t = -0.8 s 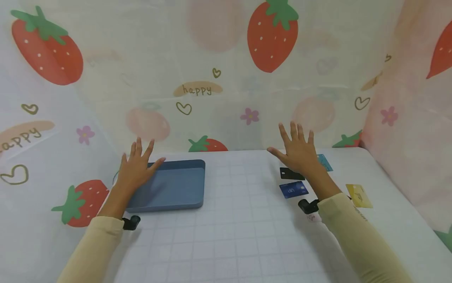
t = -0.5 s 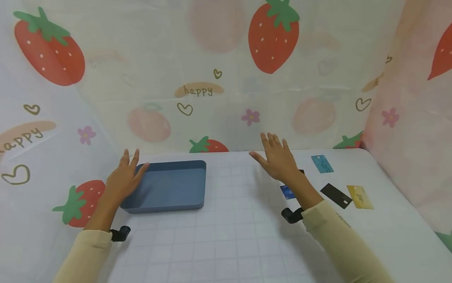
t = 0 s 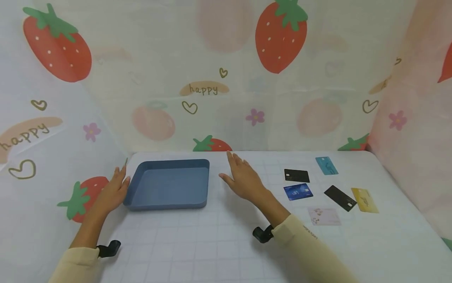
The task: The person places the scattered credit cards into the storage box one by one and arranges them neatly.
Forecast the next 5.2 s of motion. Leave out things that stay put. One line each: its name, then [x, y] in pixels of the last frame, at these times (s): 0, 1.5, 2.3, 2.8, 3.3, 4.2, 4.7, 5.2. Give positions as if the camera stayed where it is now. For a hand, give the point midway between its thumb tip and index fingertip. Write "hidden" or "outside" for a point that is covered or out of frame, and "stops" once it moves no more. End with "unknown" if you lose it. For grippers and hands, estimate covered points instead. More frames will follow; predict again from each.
blue plastic tray: [169, 185] [181, 185] [207, 188] [225, 187] [236, 185] [239, 185] stops
left hand: [132, 169] [147, 184] [171, 187] [188, 185] [200, 183] [203, 177] stops
right hand: [222, 162] [214, 187] [240, 191] [257, 190] [268, 188] [270, 186] [274, 185] [287, 179]

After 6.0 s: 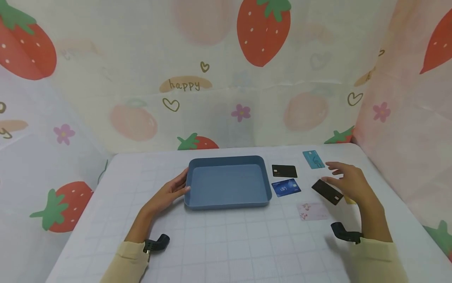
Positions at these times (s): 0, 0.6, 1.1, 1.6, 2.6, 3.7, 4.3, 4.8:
gold credit card: [350, 200] [350, 200] [350, 200] [348, 190] [347, 189] [350, 182] [340, 175] [326, 170]
right hand: [314, 169] [339, 178] [344, 189] [342, 194] [348, 190] [350, 177] [340, 168] [327, 164]

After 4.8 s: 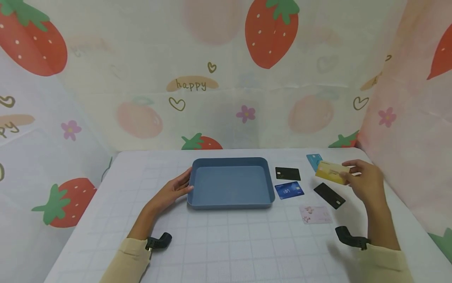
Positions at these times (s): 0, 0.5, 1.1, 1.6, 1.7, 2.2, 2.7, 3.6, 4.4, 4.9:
gold credit card: [332, 173] [317, 172] [300, 173] [287, 168] [284, 168] [266, 166] [251, 167] [230, 167] [216, 171] [214, 174]
right hand: [331, 167] [316, 164] [301, 165] [288, 161] [285, 161] [267, 159] [252, 159] [230, 159] [216, 163] [215, 165]

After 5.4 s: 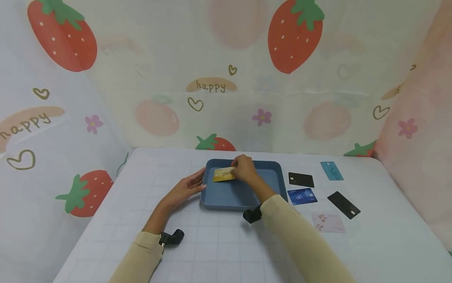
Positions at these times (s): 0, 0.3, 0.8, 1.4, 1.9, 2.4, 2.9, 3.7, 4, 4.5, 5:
right hand: [228, 167] [227, 167] [226, 168] [225, 166] [224, 167] [224, 171] [227, 165] [234, 166] [241, 169] [255, 173] [274, 176]

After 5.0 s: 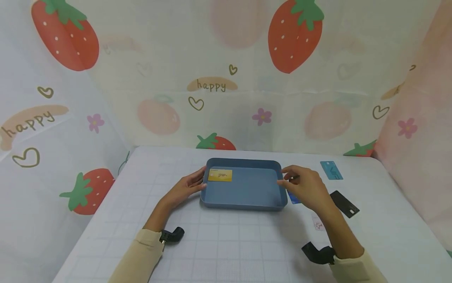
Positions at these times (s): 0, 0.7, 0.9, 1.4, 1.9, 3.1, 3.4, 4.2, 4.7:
right hand: [273, 174] [299, 174] [305, 173] [322, 175] [332, 184] [336, 199] stops

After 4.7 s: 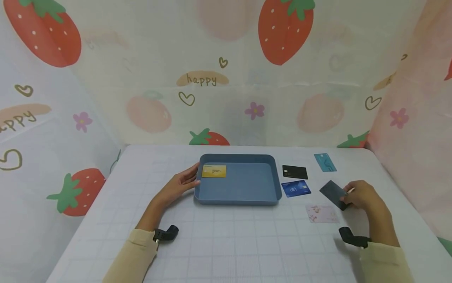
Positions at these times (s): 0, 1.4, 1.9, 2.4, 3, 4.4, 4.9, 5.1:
black credit card: [335, 195] [331, 180] [321, 178] [309, 174] [288, 169] [258, 169] [249, 169] [246, 170]
right hand: [332, 193] [329, 175] [319, 172] [308, 168] [289, 162] [258, 161] [250, 160] [247, 161]

